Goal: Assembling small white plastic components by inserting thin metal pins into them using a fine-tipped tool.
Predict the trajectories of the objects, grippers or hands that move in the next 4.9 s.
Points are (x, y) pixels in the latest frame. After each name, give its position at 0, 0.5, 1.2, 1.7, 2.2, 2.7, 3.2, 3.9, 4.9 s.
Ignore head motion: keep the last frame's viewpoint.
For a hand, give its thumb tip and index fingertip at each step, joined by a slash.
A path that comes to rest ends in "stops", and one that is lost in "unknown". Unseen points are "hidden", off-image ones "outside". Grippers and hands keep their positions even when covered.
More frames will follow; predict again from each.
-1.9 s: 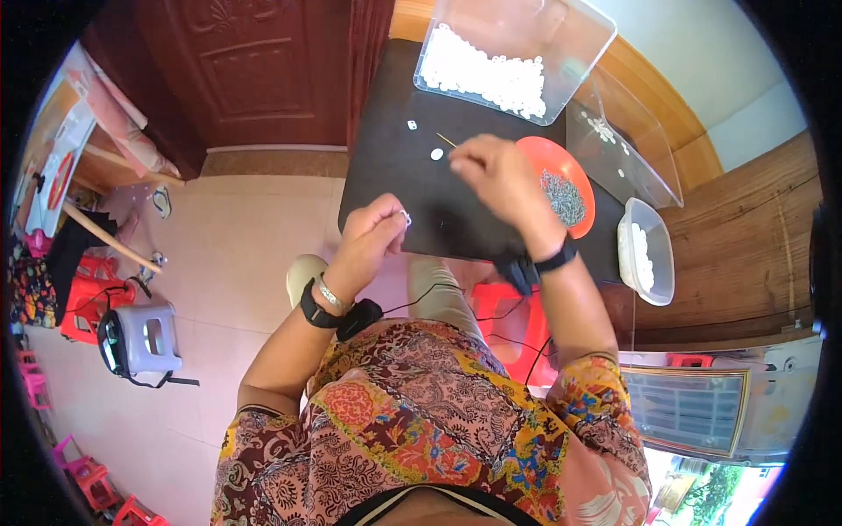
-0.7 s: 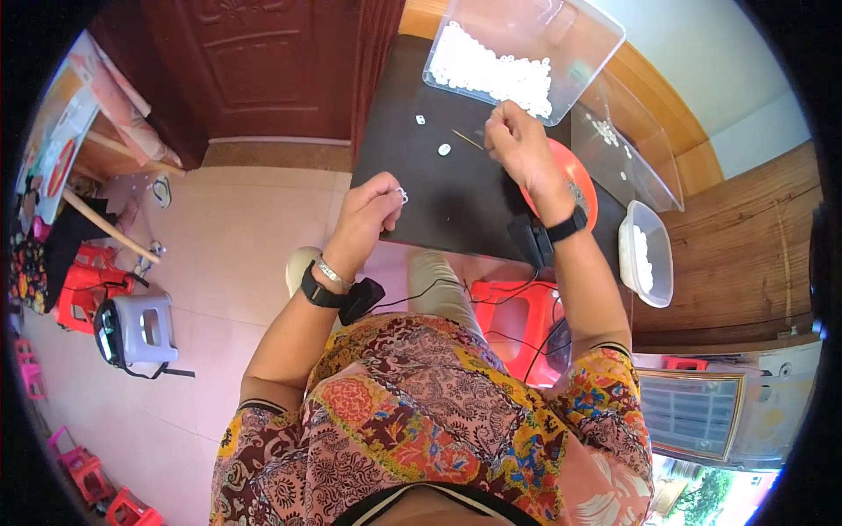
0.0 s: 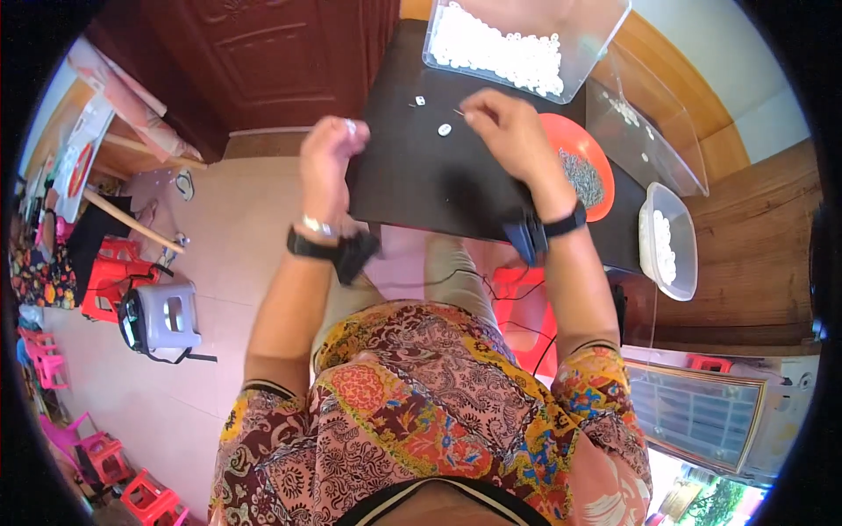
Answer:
small white two-hole plastic insert: (350, 128) (374, 87) (369, 98) (359, 115) (364, 129) (423, 194) (426, 219) (429, 220) (434, 227)
left hand: (348, 126)/(354, 132) (369, 87)/(372, 92) (363, 95)/(367, 103) (356, 115)/(368, 116) (356, 125)/(364, 131) (418, 191)/(424, 201) (423, 221)/(422, 231) (426, 223)/(421, 232) (431, 231)/(425, 236)
right hand: (477, 116)/(478, 111) (404, 107)/(403, 102) (415, 121)/(419, 120) (410, 127)/(414, 128) (410, 129)/(409, 126) (471, 175)/(468, 176) (443, 208)/(441, 219) (440, 214)/(443, 222) (444, 217)/(453, 224)

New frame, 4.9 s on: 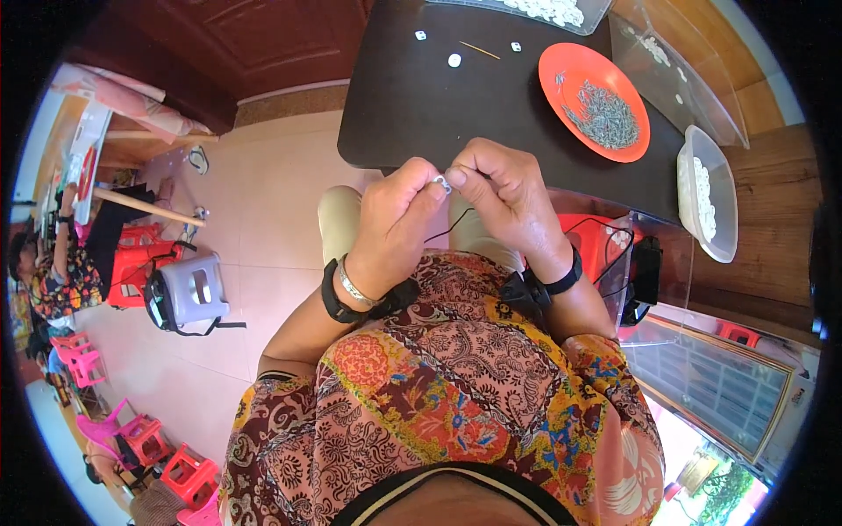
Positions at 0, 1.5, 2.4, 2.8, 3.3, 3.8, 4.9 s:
small white two-hole plastic insert: (442, 184) (385, 159) (415, 163) (416, 171) (418, 175) (420, 174) (434, 179)
white oval plastic shell: (454, 59) (441, 97) (438, 146) (432, 151) (431, 155) (424, 162) (440, 168)
thin metal pin: hidden (391, 150) (419, 154) (423, 162) (423, 165) hidden hidden
left hand: (439, 190)/(433, 195) (379, 161)/(388, 174) (406, 165)/(417, 175) (409, 171)/(415, 185) (412, 176)/(414, 192) (411, 177)/(416, 192) (429, 184)/(433, 196)
right hand: (452, 173)/(465, 180) (444, 93)/(439, 87) (454, 146)/(445, 137) (444, 156)/(438, 144) (443, 159)/(436, 149) (437, 168)/(430, 157) (448, 182)/(444, 162)

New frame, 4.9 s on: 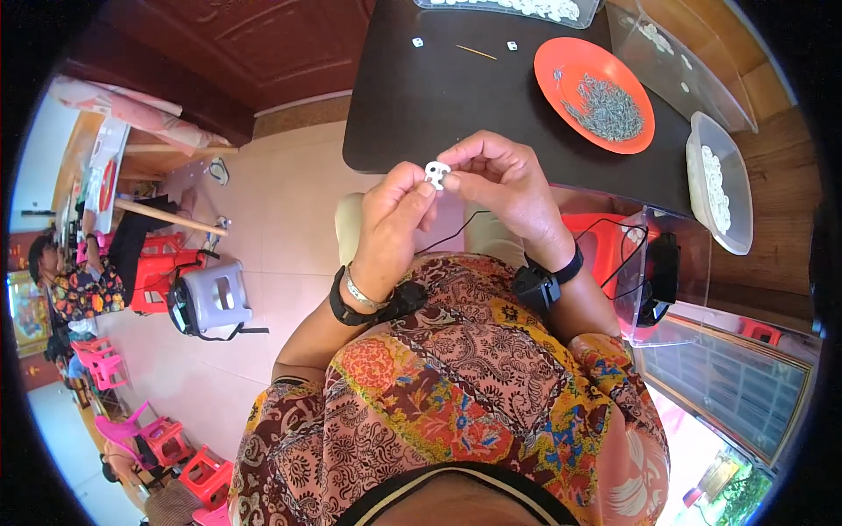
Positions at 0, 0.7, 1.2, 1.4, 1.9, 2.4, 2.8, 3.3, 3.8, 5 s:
small white two-hole plastic insert: (434, 180) (432, 180) (434, 183) (431, 189) (429, 197) hidden hidden hidden hidden hidden
white oval plastic shell: (438, 170) (432, 171) (435, 176) (433, 183) (431, 192) (426, 209) (432, 146) outside hidden hidden
small white two-hole plastic insert: (512, 46) (512, 46) (512, 46) (512, 46) (512, 46) (512, 46) (512, 46) (512, 46) (521, 49) (454, 165)
left hand: (429, 185)/(434, 198) (420, 178)/(434, 189) (421, 173)/(436, 188) (411, 172)/(428, 191) (411, 181)/(426, 201) (404, 197)/(420, 208) (399, 181)/(415, 194) (310, 178)/(325, 185) (275, 177)/(288, 183) (449, 158)/(448, 169)
right hand: (448, 183)/(442, 164) (439, 193)/(437, 167) (437, 197)/(433, 166) (435, 200)/(430, 170) (429, 207)/(427, 183) (421, 221)/(420, 202) (436, 158)/(432, 139) unknown

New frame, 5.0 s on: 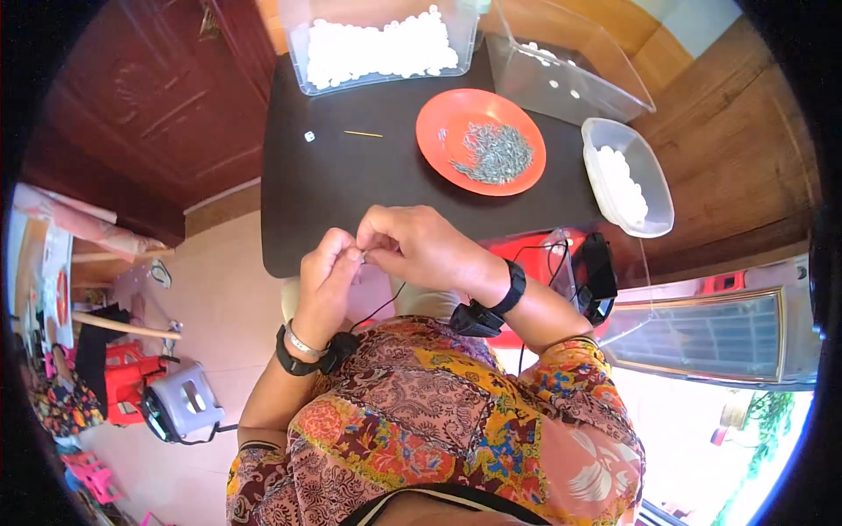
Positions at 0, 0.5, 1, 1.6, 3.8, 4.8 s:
small white two-hole plastic insert: (360, 254) (362, 248) (318, 225) (314, 223) (312, 252) (303, 239)
handful of white plastic shells: hidden hidden hidden (377, 85) (350, 150) (362, 149)
left hand: (355, 249)/(357, 257) (357, 253)/(354, 254) (315, 227)/(319, 236) (311, 224)/(314, 235) (304, 252)/(321, 258) (298, 240)/(303, 248)
right hand: (374, 255)/(374, 243) (369, 220)/(366, 210) (399, 66)/(401, 49) (380, 91)/(379, 81) (364, 159)/(361, 153) (436, 154)/(435, 147)

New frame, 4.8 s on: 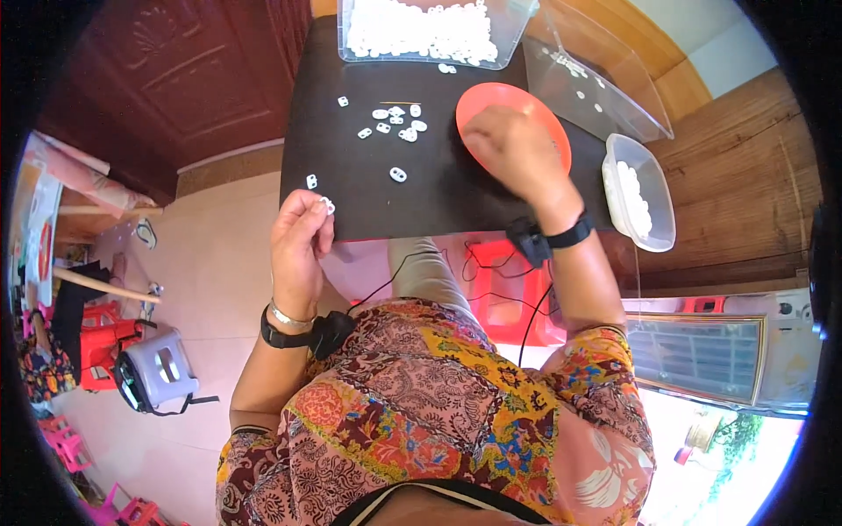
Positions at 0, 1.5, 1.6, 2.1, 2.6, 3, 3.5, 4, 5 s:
small white two-hole plastic insert: (328, 205) (358, 260) (359, 247) (360, 234) (364, 235) (363, 239) (352, 240) (337, 244) (332, 241)
white oval plastic shell: (397, 174) (397, 174) (397, 174) (397, 174) (397, 174) (397, 174) (397, 174) (403, 170) (347, 217)
thin metal pin: hidden hidden hidden (369, 226) (364, 228) (361, 230) (356, 231) (340, 234) (335, 231)
left hand: (323, 205)/(328, 214) (357, 262)/(353, 276) (356, 248)/(354, 264) (355, 239)/(354, 248) (359, 243)/(359, 249) (359, 244)/(358, 252) (347, 247)/(351, 257) (332, 247)/(338, 259) (326, 243)/(333, 253)
right hand: (473, 140)/(473, 133) (516, 97)/(510, 93) (509, 102)/(503, 101) (379, 215)/(377, 221) (373, 220)/(370, 226) (367, 228)/(371, 233) (379, 210)/(376, 211) (406, 176)/(404, 160) (359, 218)/(353, 210)

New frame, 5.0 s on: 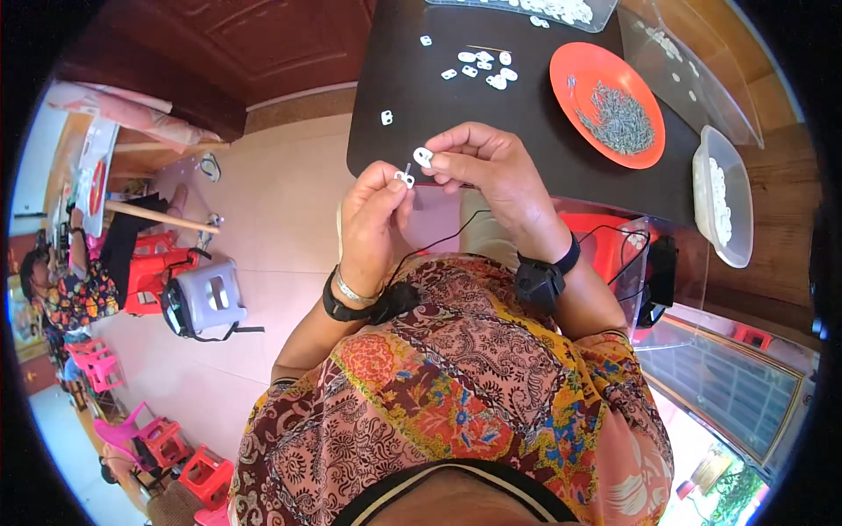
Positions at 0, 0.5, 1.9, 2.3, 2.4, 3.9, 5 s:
small white two-hole plastic insert: (404, 179) (414, 186) (424, 198) (429, 199) hidden hidden hidden
white oval plastic shell: (422, 156) (418, 173) (426, 193) (430, 195) (428, 198) (413, 209) (684, 13)
left hand: (396, 181)/(403, 192) (406, 190)/(409, 203) (408, 185)/(422, 200) (411, 187)/(424, 203) (409, 192)/(422, 205) (392, 195)/(411, 208) (419, 213)/(427, 231)
right hand: (437, 158)/(430, 149) (432, 177)/(426, 167) (430, 207)/(424, 181) (431, 210)/(424, 191) (430, 214)/(425, 197) (414, 215)/(401, 199) unknown

